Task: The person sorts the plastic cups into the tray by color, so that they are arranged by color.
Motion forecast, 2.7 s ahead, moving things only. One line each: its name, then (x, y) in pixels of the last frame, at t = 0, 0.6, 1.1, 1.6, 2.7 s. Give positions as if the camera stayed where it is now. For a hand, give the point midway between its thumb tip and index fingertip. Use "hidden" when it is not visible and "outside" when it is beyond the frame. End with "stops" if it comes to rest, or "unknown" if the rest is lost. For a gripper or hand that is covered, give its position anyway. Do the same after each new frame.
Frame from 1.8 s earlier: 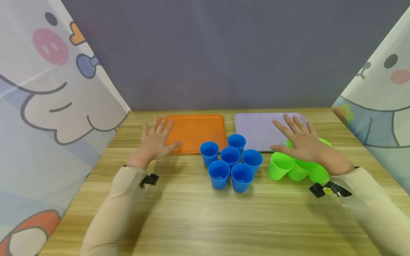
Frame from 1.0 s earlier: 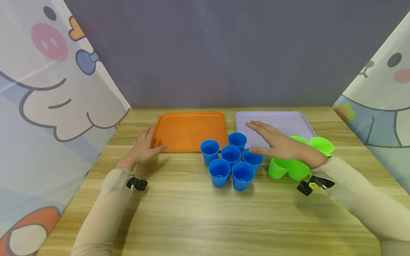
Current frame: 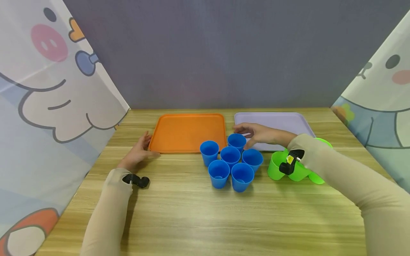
blue plastic cup: (236, 142) (236, 142) (236, 141) (233, 133) (216, 111)
right hand: (239, 139) (236, 142) (236, 141) (234, 128) (216, 105)

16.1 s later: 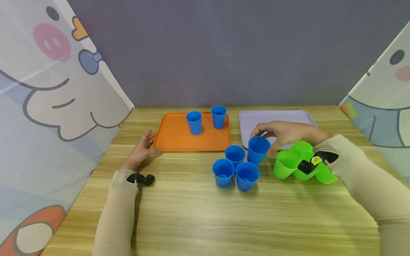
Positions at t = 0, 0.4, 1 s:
blue plastic cup: (258, 150) (253, 142) (234, 130)
right hand: (260, 148) (255, 138) (235, 127)

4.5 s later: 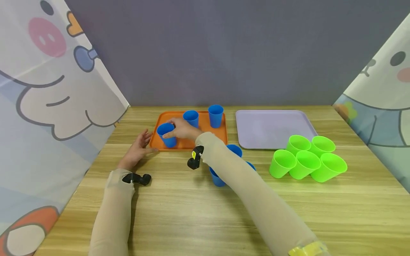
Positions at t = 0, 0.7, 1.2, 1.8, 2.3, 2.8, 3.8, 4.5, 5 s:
blue plastic cup: (234, 151) (234, 151) (234, 151) (234, 151) (234, 151) (234, 151) (232, 153) (225, 143) (222, 135)
right hand: (161, 130) (169, 124) (181, 128) (214, 140) (231, 145) (232, 150) (232, 155) (225, 141) (222, 132)

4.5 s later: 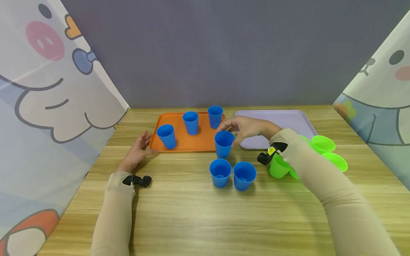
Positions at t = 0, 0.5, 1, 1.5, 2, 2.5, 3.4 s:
blue plastic cup: (224, 144) (221, 137) (219, 131) stops
right hand: (224, 141) (221, 132) (218, 127) (218, 125) (218, 124) (219, 124) (227, 122)

